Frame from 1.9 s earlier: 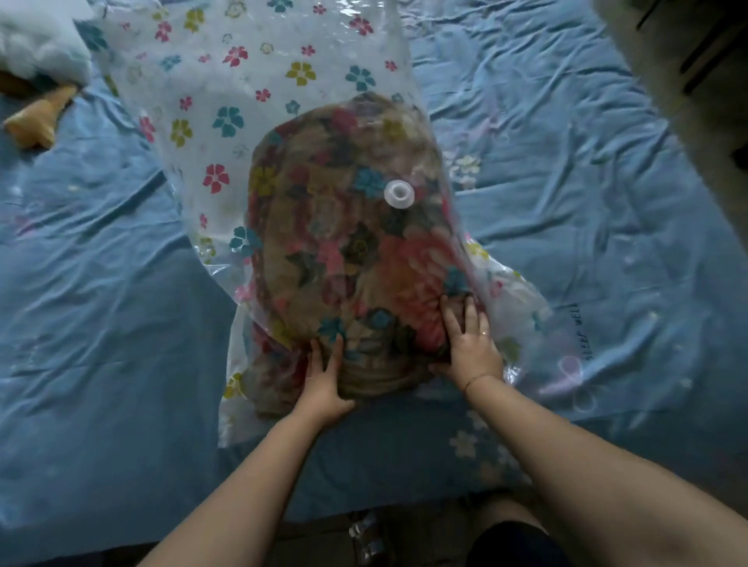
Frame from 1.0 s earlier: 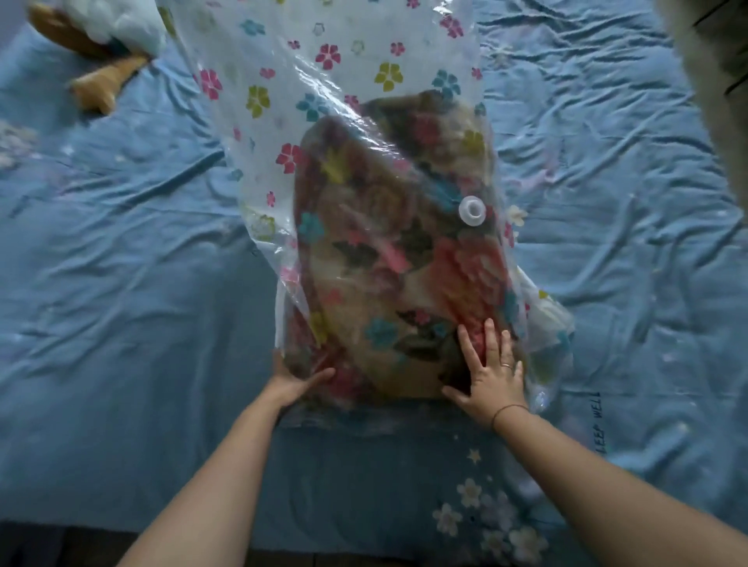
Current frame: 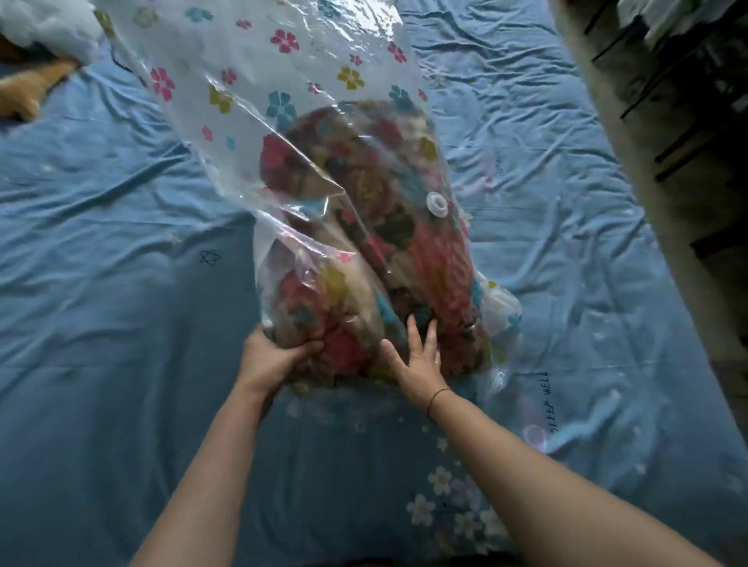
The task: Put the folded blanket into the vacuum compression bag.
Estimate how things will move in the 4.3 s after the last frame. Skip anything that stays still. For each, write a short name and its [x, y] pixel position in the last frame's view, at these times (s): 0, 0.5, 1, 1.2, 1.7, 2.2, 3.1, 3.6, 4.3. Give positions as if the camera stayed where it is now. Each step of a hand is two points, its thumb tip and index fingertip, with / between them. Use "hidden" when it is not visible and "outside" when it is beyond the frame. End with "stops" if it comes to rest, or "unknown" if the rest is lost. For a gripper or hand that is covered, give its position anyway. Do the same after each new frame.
flower-print vacuum bag with folded blanket: [345, 205] [524, 131] [591, 298] [567, 303] [548, 310] [524, 344] [519, 364] [504, 353] [471, 351]
left hand: [322, 350]/[302, 325] [541, 247]/[512, 210] [489, 360]/[448, 289] [436, 434]/[433, 329] [362, 392]/[391, 376] [314, 524]/[334, 508] [493, 457]/[482, 394] [463, 458]/[457, 400] [403, 438]/[386, 379]
right hand: [381, 342]/[406, 314] [516, 290]/[446, 293] [703, 388]/[723, 388] [474, 473]/[520, 388] [491, 480]/[481, 425] outside/[457, 554] [581, 446]/[641, 449] [645, 441]/[659, 462] [569, 439]/[570, 423]

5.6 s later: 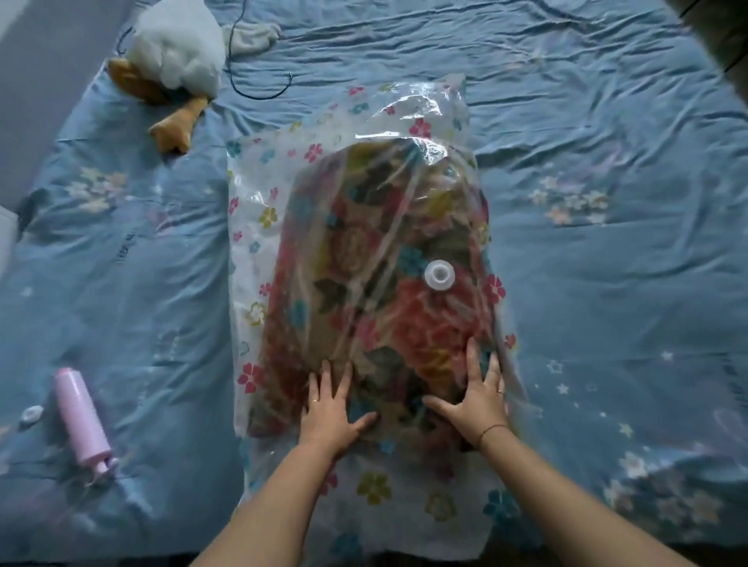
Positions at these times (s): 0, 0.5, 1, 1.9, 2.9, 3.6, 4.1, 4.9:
flower-print vacuum bag with folded blanket: [372, 316] [325, 257] [329, 261] [352, 276] [351, 277] [362, 274] [357, 271] [359, 291]
left hand: [376, 410]/[345, 361] [335, 318]/[309, 295] [422, 363]/[391, 322] [423, 426]/[383, 399] [420, 462]/[380, 399] [354, 442]/[310, 409] [239, 490]/[225, 512] [209, 547]/[210, 545]
right hand: [423, 392]/[472, 337] [386, 297]/[413, 243] [497, 320]/[513, 322] [561, 366]/[579, 424] [590, 400]/[577, 412] [591, 413]/[594, 418] unknown

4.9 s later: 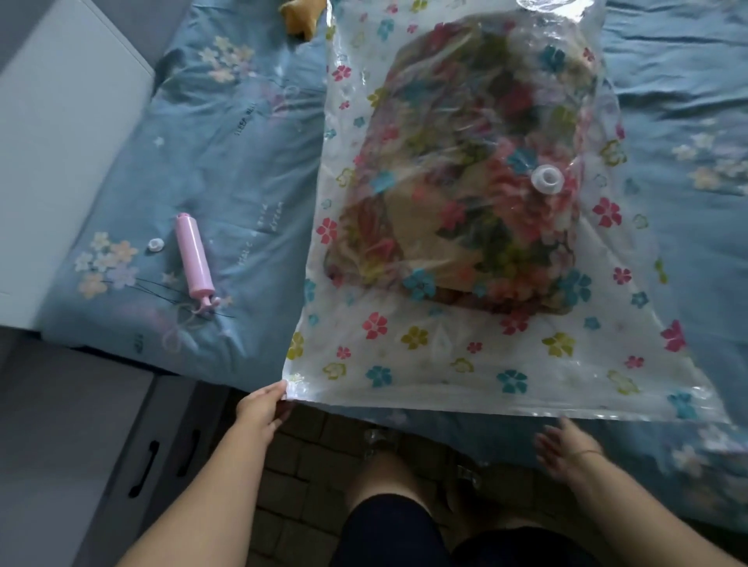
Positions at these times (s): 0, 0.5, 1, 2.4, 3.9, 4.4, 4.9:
flower-print vacuum bag with folded blanket: [473, 199] [449, 199] [438, 197] [436, 205] [457, 202] [470, 200] [474, 201]
left hand: [289, 386]/[290, 385] [278, 374]/[280, 380] [279, 366]/[285, 373] [290, 372]/[279, 397] [330, 363]/[323, 391] [421, 379]/[423, 392] [409, 377]/[412, 393]
right hand: [552, 418]/[533, 427] [275, 373]/[267, 386] [271, 364]/[275, 372] [311, 369]/[310, 380] [416, 377]/[416, 386] [422, 378]/[423, 388] [434, 377]/[436, 382]

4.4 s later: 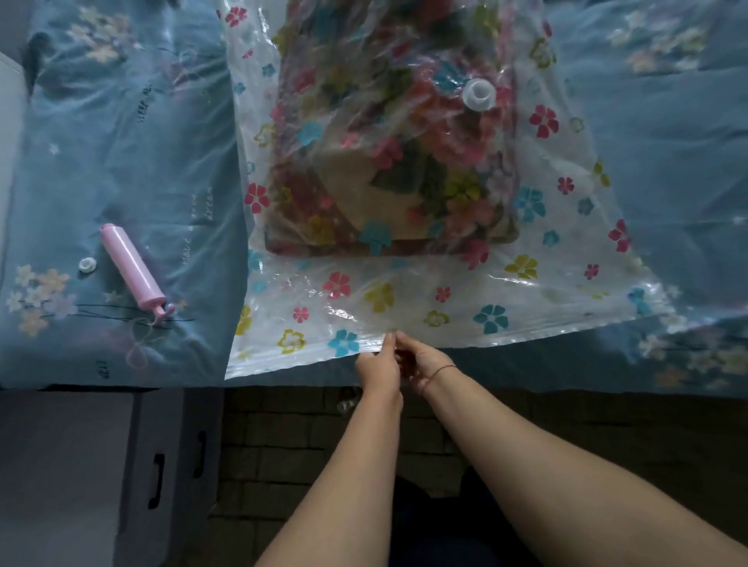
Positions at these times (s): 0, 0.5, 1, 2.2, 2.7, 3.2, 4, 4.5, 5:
flower-print vacuum bag with folded blanket: [400, 140] [396, 143] [395, 138] [379, 144] [374, 141] [371, 140] [373, 132] stops
left hand: [392, 336]/[395, 348] [379, 337]/[383, 352] [377, 343]/[382, 357] [464, 321]/[462, 340] [550, 312]/[536, 323] [550, 315]/[534, 330] [622, 303]/[603, 313] [629, 308]/[606, 310] [625, 308]/[608, 313]
right hand: [393, 334]/[395, 344] [404, 331]/[408, 334] [482, 321]/[484, 329] [549, 319]/[558, 328] [560, 313]/[560, 320] [615, 309]/[626, 319] [643, 302]/[647, 305] [646, 306]/[649, 318] [625, 305]/[625, 311]

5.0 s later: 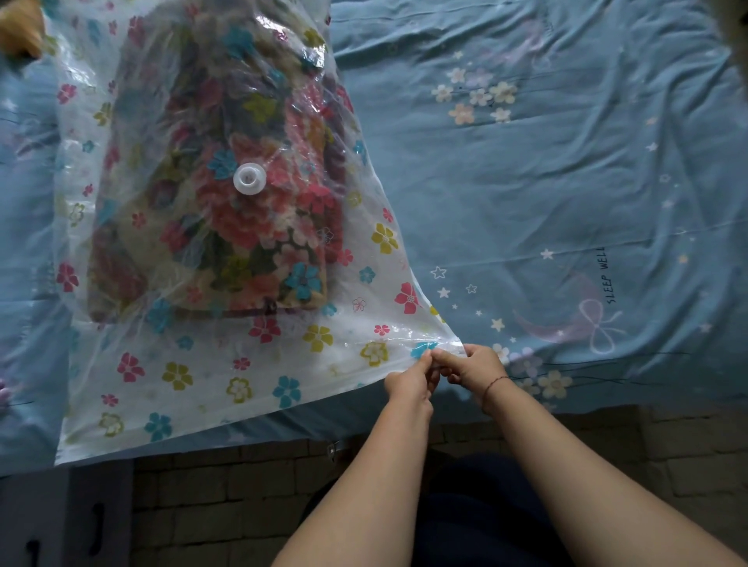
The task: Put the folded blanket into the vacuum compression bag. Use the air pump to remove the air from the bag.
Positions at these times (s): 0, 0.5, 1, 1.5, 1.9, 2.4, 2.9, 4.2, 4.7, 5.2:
flower-print vacuum bag with folded blanket: [216, 195] [216, 194] [218, 194] [235, 198] [237, 197] [237, 197] [237, 197] [237, 197] [237, 197] [233, 189]
pink hand air pump: outside outside outside outside outside outside outside [290, 145] [282, 185] [236, 271]
left hand: [435, 353]/[428, 356] [434, 353]/[432, 355] [415, 346]/[419, 357] [228, 404]/[235, 414] [24, 399]/[49, 415] outside outside [225, 240]/[232, 251] [222, 360]/[216, 388] [231, 392]/[241, 398]
right hand: [431, 352]/[434, 356] [440, 347]/[437, 354] [465, 332]/[455, 355] [453, 335]/[454, 344] [235, 306]/[249, 290] outside/[16, 361] [3, 359]/[40, 344] [300, 122]/[315, 114] [311, 192]/[317, 188] [235, 329]/[263, 315]

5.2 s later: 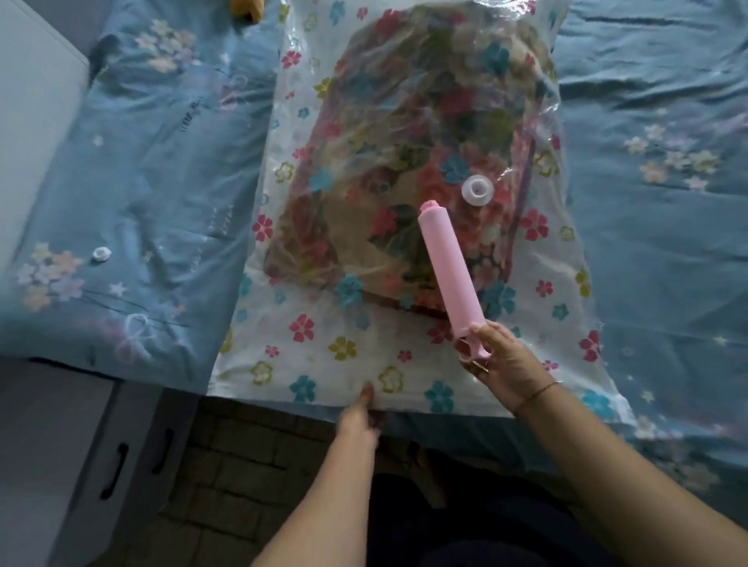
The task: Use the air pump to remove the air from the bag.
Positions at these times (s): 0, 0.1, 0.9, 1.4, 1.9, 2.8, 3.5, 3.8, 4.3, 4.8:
flower-print vacuum bag with folded blanket: [415, 187] [412, 187] [389, 249] stops
pink hand air pump: [452, 274] [453, 274] [543, 345] [519, 257] [496, 258] [511, 249] [517, 236] [502, 269] [534, 251] [539, 273]
left hand: [377, 379]/[375, 385] [373, 383]/[370, 390] [351, 381]/[315, 365] [500, 299]/[494, 240] [498, 291]/[506, 258] [530, 278]/[507, 246] [527, 269]/[528, 237] [506, 289]/[508, 253] [504, 254]/[503, 196] [452, 250]/[452, 228]
right hand: [460, 332]/[465, 323] [466, 329]/[468, 323] [585, 374]/[616, 377] [534, 267]/[552, 231] [487, 213]/[515, 180] [484, 242]/[547, 205] [508, 207]/[533, 187] [495, 248]/[509, 167] [556, 252]/[576, 199] [575, 283]/[599, 237]

